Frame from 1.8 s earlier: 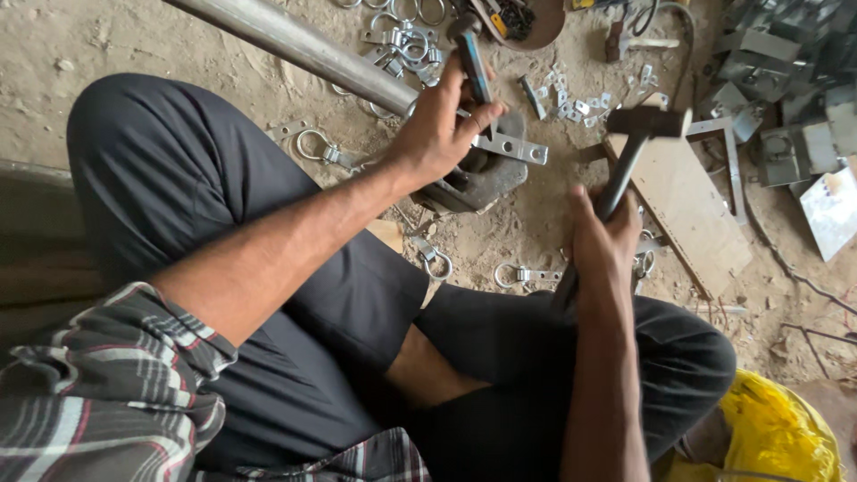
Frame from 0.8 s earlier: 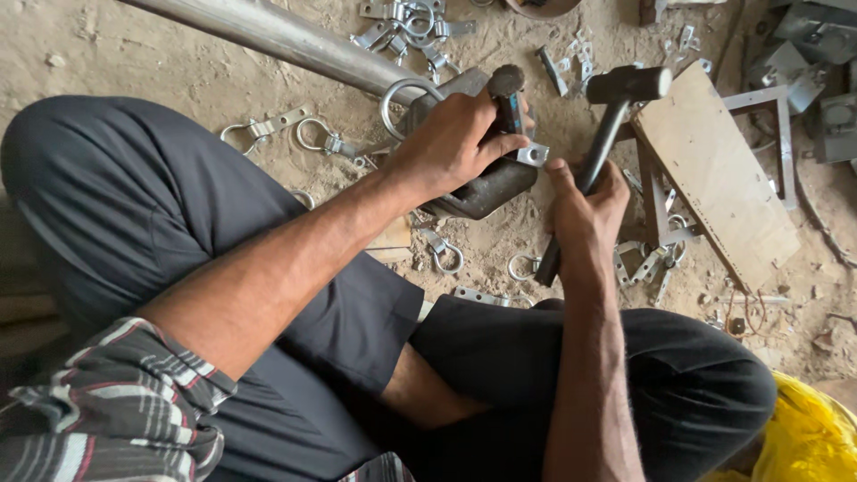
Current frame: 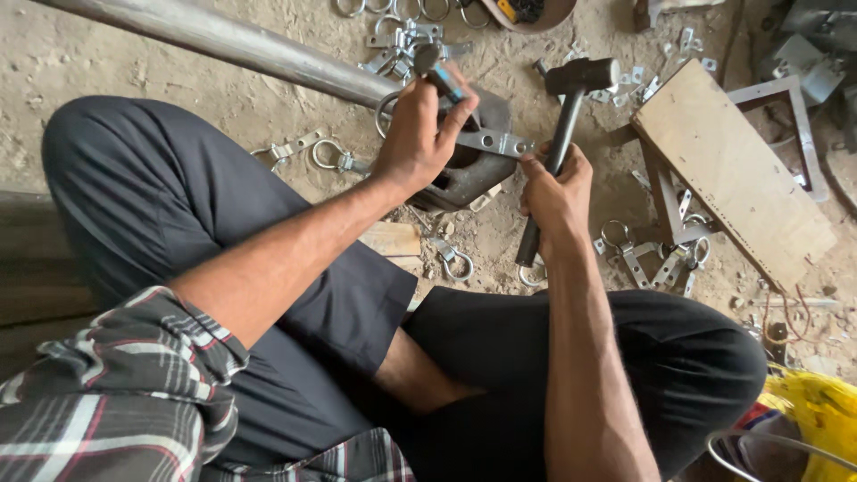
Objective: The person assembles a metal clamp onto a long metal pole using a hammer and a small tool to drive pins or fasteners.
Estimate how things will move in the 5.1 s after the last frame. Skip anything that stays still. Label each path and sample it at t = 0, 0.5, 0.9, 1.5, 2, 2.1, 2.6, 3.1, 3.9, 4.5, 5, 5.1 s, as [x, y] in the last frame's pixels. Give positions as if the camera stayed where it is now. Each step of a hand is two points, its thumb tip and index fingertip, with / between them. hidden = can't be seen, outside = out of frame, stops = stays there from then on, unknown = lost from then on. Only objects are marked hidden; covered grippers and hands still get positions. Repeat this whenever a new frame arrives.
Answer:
small sledge hammer: [562, 137] [545, 143] [551, 140] [547, 137] [543, 141] [548, 141] [606, 196] [703, 184] [622, 274] [596, 259] stops
steel chisel with blue label: [446, 86] [439, 85] [470, 108] [471, 113] [482, 121] [485, 121] [500, 131] [507, 136] [451, 95] [469, 111] [477, 115] [479, 115]
left hand: [473, 100]/[462, 88] [463, 102]/[446, 85] [490, 125]/[485, 118] [494, 134]/[487, 123] [500, 146]/[492, 130] [499, 148]/[488, 132] [505, 153]/[504, 119] [501, 160]/[511, 121] [479, 114]/[473, 104] [488, 130]/[485, 122] [492, 134]/[485, 120] [496, 136]/[485, 122]
right hand: [527, 154]/[543, 151] [508, 165]/[521, 161] [515, 150]/[529, 157] [513, 149]/[525, 158] [514, 150]/[524, 159] [530, 151]/[532, 168] [569, 239]/[566, 248] [565, 256]/[559, 260] [625, 292]/[582, 290] [601, 275]/[561, 279] stops

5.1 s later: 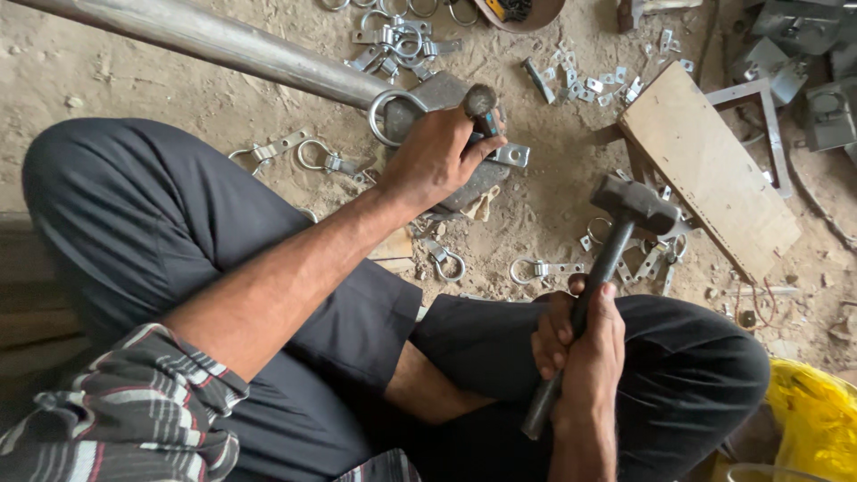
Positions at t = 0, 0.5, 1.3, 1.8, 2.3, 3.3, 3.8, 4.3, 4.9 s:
small sledge hammer: [605, 265] [596, 267] [545, 215] [796, 228] [614, 264] [621, 285] [618, 285] [618, 286] [606, 289]
steel chisel with blue label: [486, 122] [509, 131] [513, 130] [524, 130] [505, 115] [467, 109] [465, 112] [478, 109] [503, 119]
left hand: [503, 143]/[492, 129] [514, 149]/[519, 103] [512, 148]/[525, 104] [513, 152]/[528, 102] [510, 138]/[515, 90] [489, 128]/[483, 126] [489, 132]/[476, 119] [495, 133]/[480, 116] [510, 139]/[514, 100]
right hand: [612, 286]/[568, 288] [596, 291]/[560, 297] [527, 247]/[527, 275] [680, 295]/[668, 281] [598, 298]/[572, 319] [617, 306]/[575, 311] [615, 306]/[574, 311] [616, 306]/[573, 311] [604, 308]/[565, 313]

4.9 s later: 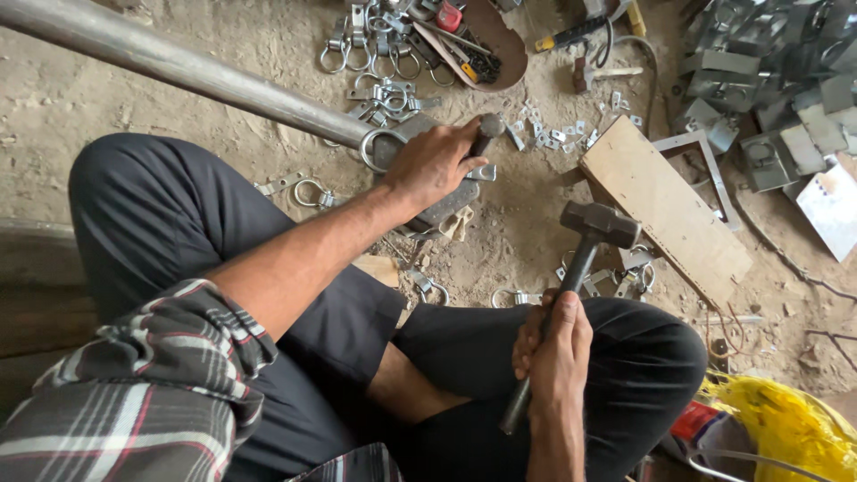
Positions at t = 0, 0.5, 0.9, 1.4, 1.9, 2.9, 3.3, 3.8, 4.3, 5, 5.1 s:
small sledge hammer: [574, 277] [577, 279] [573, 274] [575, 273] [578, 271] [555, 263] [563, 267] [570, 263] [560, 264] [619, 189] [820, 262]
steel chisel with blue label: [481, 142] [480, 139] [475, 140] [451, 140] [451, 149] [462, 148] [441, 150] [446, 149] [469, 158] [485, 157] [481, 157]
left hand: [487, 158]/[488, 126] [491, 156]/[488, 129] [485, 159]/[469, 143] [474, 155]/[468, 152] [477, 161]/[462, 150] [476, 169]/[468, 156] [466, 168]/[460, 161] [473, 166]/[459, 147] [482, 173]/[485, 132] stops
right hand: [574, 293]/[542, 302] [576, 296]/[544, 304] [571, 290]/[541, 303] [574, 290]/[542, 304] [578, 286]/[546, 298] [548, 292]/[523, 310] [563, 286]/[529, 304] [572, 284]/[535, 296] [548, 283]/[527, 306] [577, 257]/[576, 256] [631, 277]/[626, 270]

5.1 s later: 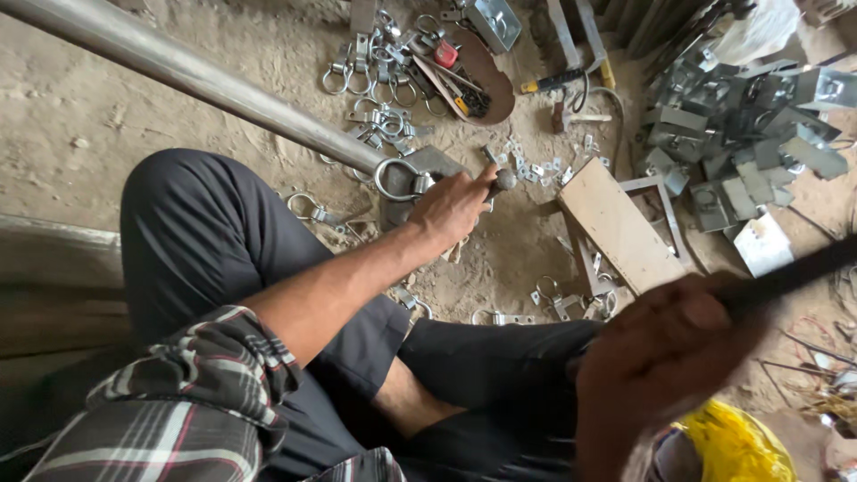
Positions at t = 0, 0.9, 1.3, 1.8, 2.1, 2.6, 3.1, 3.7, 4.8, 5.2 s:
small sledge hammer: [783, 281] [566, 282] [569, 280] [571, 279] [573, 281] [569, 282] [602, 258] [570, 210] [552, 265] [556, 262]
steel chisel with blue label: [493, 189] [447, 182] [473, 177] [478, 175] [475, 174] [484, 175] [490, 173] [502, 179] [469, 163] [472, 169]
left hand: [487, 205]/[494, 163] [464, 192]/[460, 180] [488, 188]/[481, 176] [493, 187]/[485, 173] [488, 187]/[481, 172] [491, 191]/[485, 174] [495, 188]/[500, 157] [499, 194]/[510, 152] [482, 176]/[469, 164] [485, 183]/[476, 174]
right hand: [643, 292]/[636, 287] [568, 291]/[542, 303] [570, 287]/[545, 301] [573, 287]/[546, 301] [576, 289]/[547, 303] [572, 291]/[543, 306] [614, 273]/[572, 266] [559, 237]/[549, 247] [558, 270]/[536, 286] [560, 266]/[535, 280]

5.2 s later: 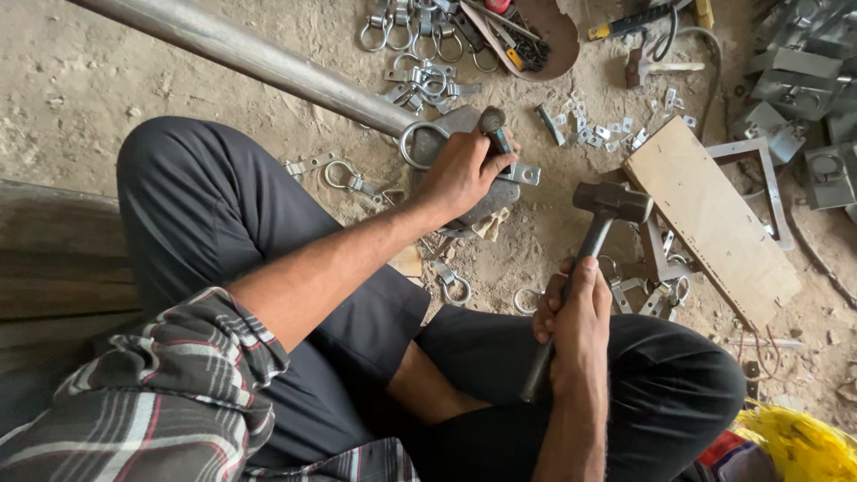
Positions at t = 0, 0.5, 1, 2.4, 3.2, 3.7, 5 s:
small sledge hammer: [588, 254] [589, 248] [575, 182] [614, 248] [609, 248] [612, 244] [588, 189]
steel chisel with blue label: [499, 139] [527, 139] [530, 146] [501, 138] [527, 138] [524, 137] [525, 148]
left hand: [514, 157]/[505, 145] [529, 157]/[533, 112] [525, 165]/[530, 113] [516, 149]/[514, 141] [525, 155]/[527, 125] [525, 152]/[533, 113] [528, 148]/[529, 100]
right hand: [592, 259]/[561, 273] [590, 260]/[560, 273] [567, 209]/[558, 229] [623, 248]/[589, 261] [616, 252]/[579, 267] [618, 248]/[585, 272] [576, 204]/[598, 192]

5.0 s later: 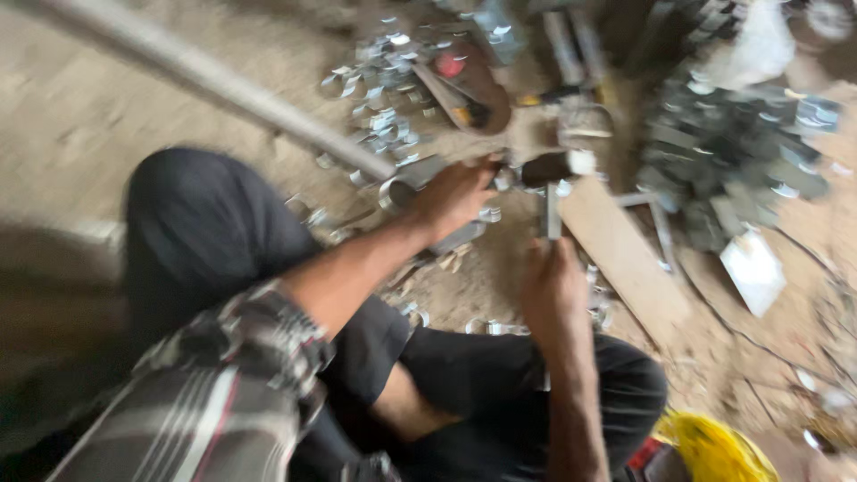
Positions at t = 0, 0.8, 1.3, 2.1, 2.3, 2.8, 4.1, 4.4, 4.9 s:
small sledge hammer: [552, 217] [546, 222] [547, 218] [539, 219] [540, 220] [540, 221] [576, 231] [571, 254] [570, 235]
steel chisel with blue label: [493, 182] [459, 163] [474, 178] [477, 184] [481, 189] [492, 185] [516, 197] [495, 189] [499, 194]
left hand: [495, 182]/[496, 142] [479, 178]/[472, 170] [487, 188]/[482, 185] [485, 206]/[477, 190] [485, 211]/[484, 187] [486, 205]/[500, 175] [488, 216]/[511, 191] [496, 202]/[507, 176] [492, 212]/[502, 176]
right hand: [544, 229]/[559, 220] [510, 217]/[526, 231] [511, 211]/[528, 223] [504, 214]/[523, 228] [505, 215]/[522, 230] [526, 210]/[521, 229] [562, 252]/[556, 276] [568, 265]/[544, 280] [553, 260]/[555, 274]

